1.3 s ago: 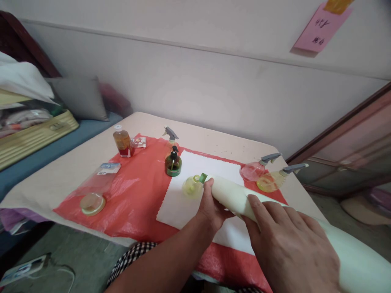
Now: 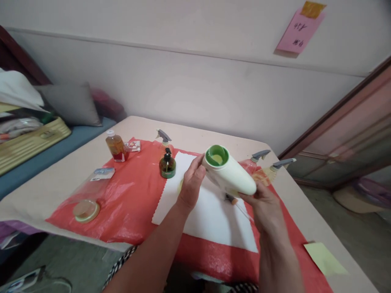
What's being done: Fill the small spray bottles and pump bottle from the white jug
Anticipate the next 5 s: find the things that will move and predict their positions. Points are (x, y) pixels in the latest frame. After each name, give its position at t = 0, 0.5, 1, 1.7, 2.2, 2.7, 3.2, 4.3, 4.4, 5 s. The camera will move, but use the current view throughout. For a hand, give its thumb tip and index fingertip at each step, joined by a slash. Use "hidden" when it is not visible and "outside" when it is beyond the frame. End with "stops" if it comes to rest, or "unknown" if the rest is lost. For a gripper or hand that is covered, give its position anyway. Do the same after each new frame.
white detergent jug with green spout: (231, 176) (218, 173) (213, 168) (213, 162) stops
translucent yellow spray bottle: (181, 186) (181, 186) (181, 186) (190, 185) (220, 199) (219, 199) (223, 195) stops
grey and peach spray trigger head: (231, 198) hidden hidden (236, 187) (308, 175) (325, 179) (250, 178) (244, 181) stops
left hand: (205, 163)/(207, 155) (202, 158)/(204, 148) (198, 161)/(188, 151) (194, 195)/(189, 178) (221, 217)/(212, 194) (215, 214)/(211, 192) (225, 210)/(217, 192) (220, 210)/(215, 189) (221, 210)/(215, 188) (217, 203)/(216, 182)
right hand: (238, 191)/(242, 181) (221, 184)/(224, 179) (224, 185)/(225, 174) (236, 194)/(235, 193) (288, 179)/(293, 172) (298, 184)/(305, 175) (237, 188)/(238, 177) (231, 190)/(232, 181) stops

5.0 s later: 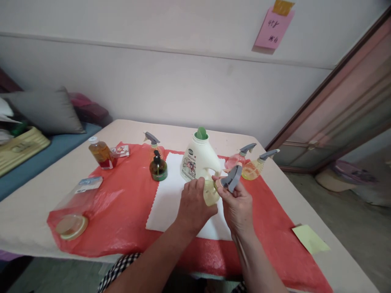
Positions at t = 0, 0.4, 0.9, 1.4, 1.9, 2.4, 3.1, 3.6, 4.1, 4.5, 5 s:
translucent yellow spray bottle: (211, 192) (216, 195) (220, 202) (224, 198) (222, 196) (237, 202) (238, 201) (232, 197) (239, 198) (235, 198) (257, 209)
grey and peach spray trigger head: (232, 177) (238, 174) (251, 173) (262, 177) (264, 174) (274, 174) (278, 177) (275, 178) (284, 183) (277, 177) (297, 199)
left hand: (208, 201)/(206, 181) (219, 202)/(212, 180) (209, 183)/(223, 192) (215, 187)/(217, 186) (229, 207)/(205, 183) (221, 192)/(226, 186) (229, 213)/(246, 206) (240, 210)/(221, 188) (243, 219)/(223, 185) (246, 215)/(221, 186) (241, 228)/(230, 195)
right hand: (218, 187)/(221, 179) (224, 185)/(220, 178) (243, 182)/(234, 181) (252, 183)/(238, 177) (257, 183)/(244, 179) (269, 183)/(256, 181) (264, 181)/(252, 180) (259, 180)/(249, 180) (268, 180)/(254, 180) (271, 180)/(255, 178) (276, 195)/(271, 196)

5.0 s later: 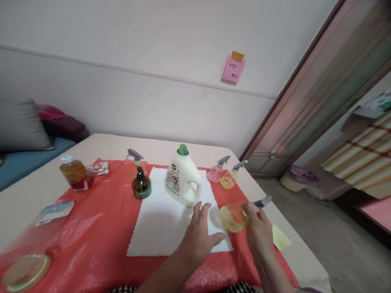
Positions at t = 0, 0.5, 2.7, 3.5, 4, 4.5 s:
translucent yellow spray bottle: (234, 216) (238, 193) stops
grey and peach spray trigger head: (261, 203) (250, 179) (255, 180) stops
dark green pump bottle: (142, 187) (142, 187) (164, 237) (181, 212) (177, 208) (151, 192)
black pump head: (140, 172) (140, 172) (146, 234) (151, 193) stops
left hand: (221, 238)/(211, 206) (208, 226)/(208, 214) (168, 221)/(163, 214) (154, 197)/(148, 194) (179, 204)/(171, 192) (152, 188)/(140, 181)
right hand: (246, 202)/(244, 203) (241, 180)/(242, 181) (192, 231)/(173, 219) (187, 210)/(187, 202) (186, 208)/(184, 198) (182, 199)/(191, 188)

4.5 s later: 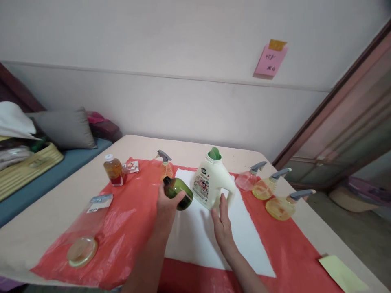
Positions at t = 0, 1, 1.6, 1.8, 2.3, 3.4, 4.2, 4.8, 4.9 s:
white detergent jug with green spout: (212, 181) (276, 205) (280, 210) (281, 211) (283, 212) stops
dark green pump bottle: (179, 193) (199, 200) (200, 205) (200, 206) (201, 207) stops
left hand: (182, 190)/(169, 181) (202, 214)/(196, 190) (200, 218)/(198, 198) (200, 219)/(199, 199) (201, 221)/(199, 197) stops
right hand: (213, 205)/(221, 193) (249, 205)/(261, 181) (255, 204)/(254, 183) (256, 204)/(253, 184) (258, 205)/(253, 185) stops

